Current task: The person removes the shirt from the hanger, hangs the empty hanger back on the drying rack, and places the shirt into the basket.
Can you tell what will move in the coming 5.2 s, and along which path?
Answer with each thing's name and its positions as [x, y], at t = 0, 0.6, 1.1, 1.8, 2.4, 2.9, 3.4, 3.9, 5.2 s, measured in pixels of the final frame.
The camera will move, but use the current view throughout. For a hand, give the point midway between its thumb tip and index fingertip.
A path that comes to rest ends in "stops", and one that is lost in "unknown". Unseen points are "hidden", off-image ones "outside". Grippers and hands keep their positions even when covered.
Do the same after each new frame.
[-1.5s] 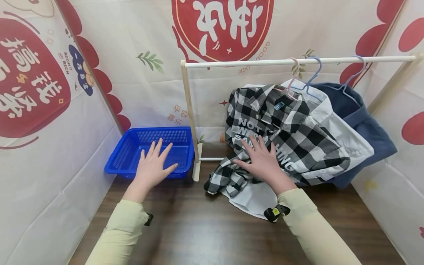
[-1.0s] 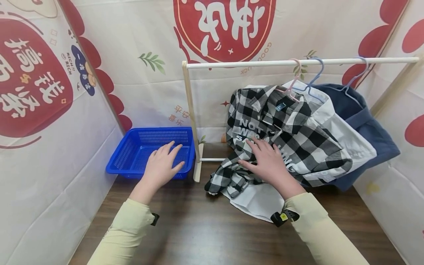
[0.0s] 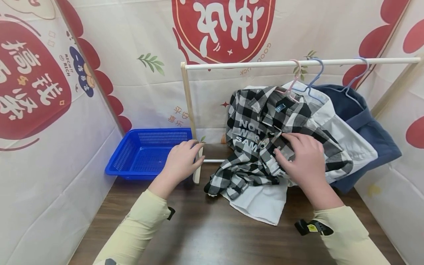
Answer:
black and white checked shirt: [278, 135] [276, 138] [276, 138] [274, 138] [271, 138] [267, 138] [264, 146] [262, 152] [255, 168]
pink hanger: [288, 98] [287, 97] [287, 97] [282, 97] [277, 93] [272, 95] [270, 106] [269, 119] [256, 150]
left hand: [211, 150] [221, 144] [225, 143] [228, 142] [226, 133] [223, 126] [216, 123] [210, 127] [206, 156]
right hand: [287, 142] [325, 133] [336, 137] [335, 137] [333, 134] [332, 132] [332, 138] [331, 148] [318, 163]

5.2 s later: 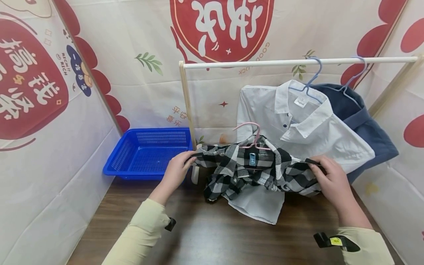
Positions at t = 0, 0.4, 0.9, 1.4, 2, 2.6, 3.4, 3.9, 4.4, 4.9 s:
black and white checked shirt: [253, 168] [250, 171] [245, 172] [239, 172] [235, 171] [234, 170] [234, 169] [238, 170] [239, 173] [239, 174]
pink hanger: [254, 149] [253, 151] [251, 153] [254, 156] [255, 160] [256, 162] [251, 164] [242, 168] [238, 172] [238, 175]
left hand: [204, 155] [202, 157] [201, 159] [204, 160] [206, 162] [207, 163] [218, 171] [233, 175] [230, 177] [220, 177]
right hand: [316, 163] [312, 163] [301, 163] [284, 164] [272, 160] [267, 159] [264, 164] [252, 170] [247, 178] [246, 177]

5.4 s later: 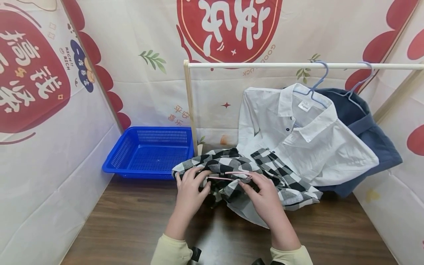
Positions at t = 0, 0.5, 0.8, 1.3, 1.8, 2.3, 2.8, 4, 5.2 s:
pink hanger: [240, 177] [241, 179] [242, 178] [244, 174] [246, 173] [247, 175] [246, 178] [246, 176] [246, 169]
left hand: [217, 177] [216, 179] [214, 180] [212, 176] [214, 174] [213, 175] [207, 174] [200, 172] [197, 169]
right hand: [247, 180] [249, 180] [251, 181] [261, 175] [265, 178] [265, 178] [263, 181] [268, 179] [294, 180]

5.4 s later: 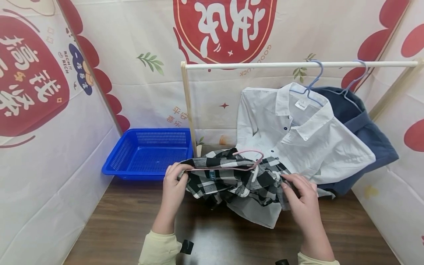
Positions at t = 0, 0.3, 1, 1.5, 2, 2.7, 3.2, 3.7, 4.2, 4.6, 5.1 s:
pink hanger: [246, 169] [250, 172] [247, 171] [246, 172] [251, 171] [258, 171] [259, 171] [259, 170] [257, 169] [256, 167] [259, 163]
left hand: [196, 170] [198, 171] [195, 169] [188, 167] [188, 169] [190, 176] [189, 174] [191, 178] [189, 174] [188, 171] [189, 164]
right hand: [287, 179] [280, 181] [279, 179] [279, 181] [288, 179] [298, 173] stops

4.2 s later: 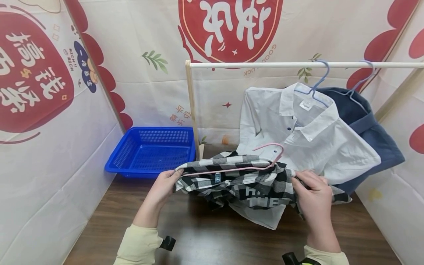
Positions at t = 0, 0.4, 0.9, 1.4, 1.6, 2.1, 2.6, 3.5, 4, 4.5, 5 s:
pink hanger: [260, 169] [260, 168] [262, 164] [265, 161] [265, 160] [264, 158] [259, 158] [252, 159] [254, 158] [257, 158] [252, 158]
left hand: [192, 173] [191, 170] [192, 163] [191, 158] [194, 155] [195, 160] [198, 160] [201, 167] [198, 167] stops
right hand: [300, 174] [299, 174] [301, 172] [300, 170] [298, 169] [301, 169] [294, 168] [286, 168] [288, 168] [291, 168] [285, 168]

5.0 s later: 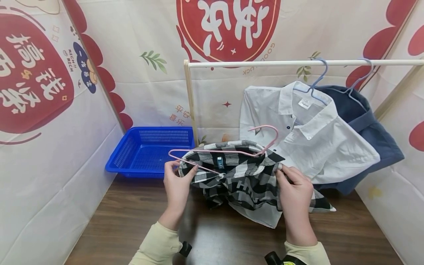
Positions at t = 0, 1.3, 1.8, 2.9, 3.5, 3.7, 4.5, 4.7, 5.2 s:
pink hanger: [250, 157] [248, 159] [252, 160] [257, 161] [256, 152] [252, 147] [239, 139] stops
left hand: [196, 165] [192, 164] [193, 166] [195, 167] [201, 160] [200, 155] [214, 163] [220, 168] [216, 169]
right hand: [284, 166] [282, 168] [287, 168] [292, 173] [293, 164] [289, 157] [277, 145] [273, 145] [272, 146]

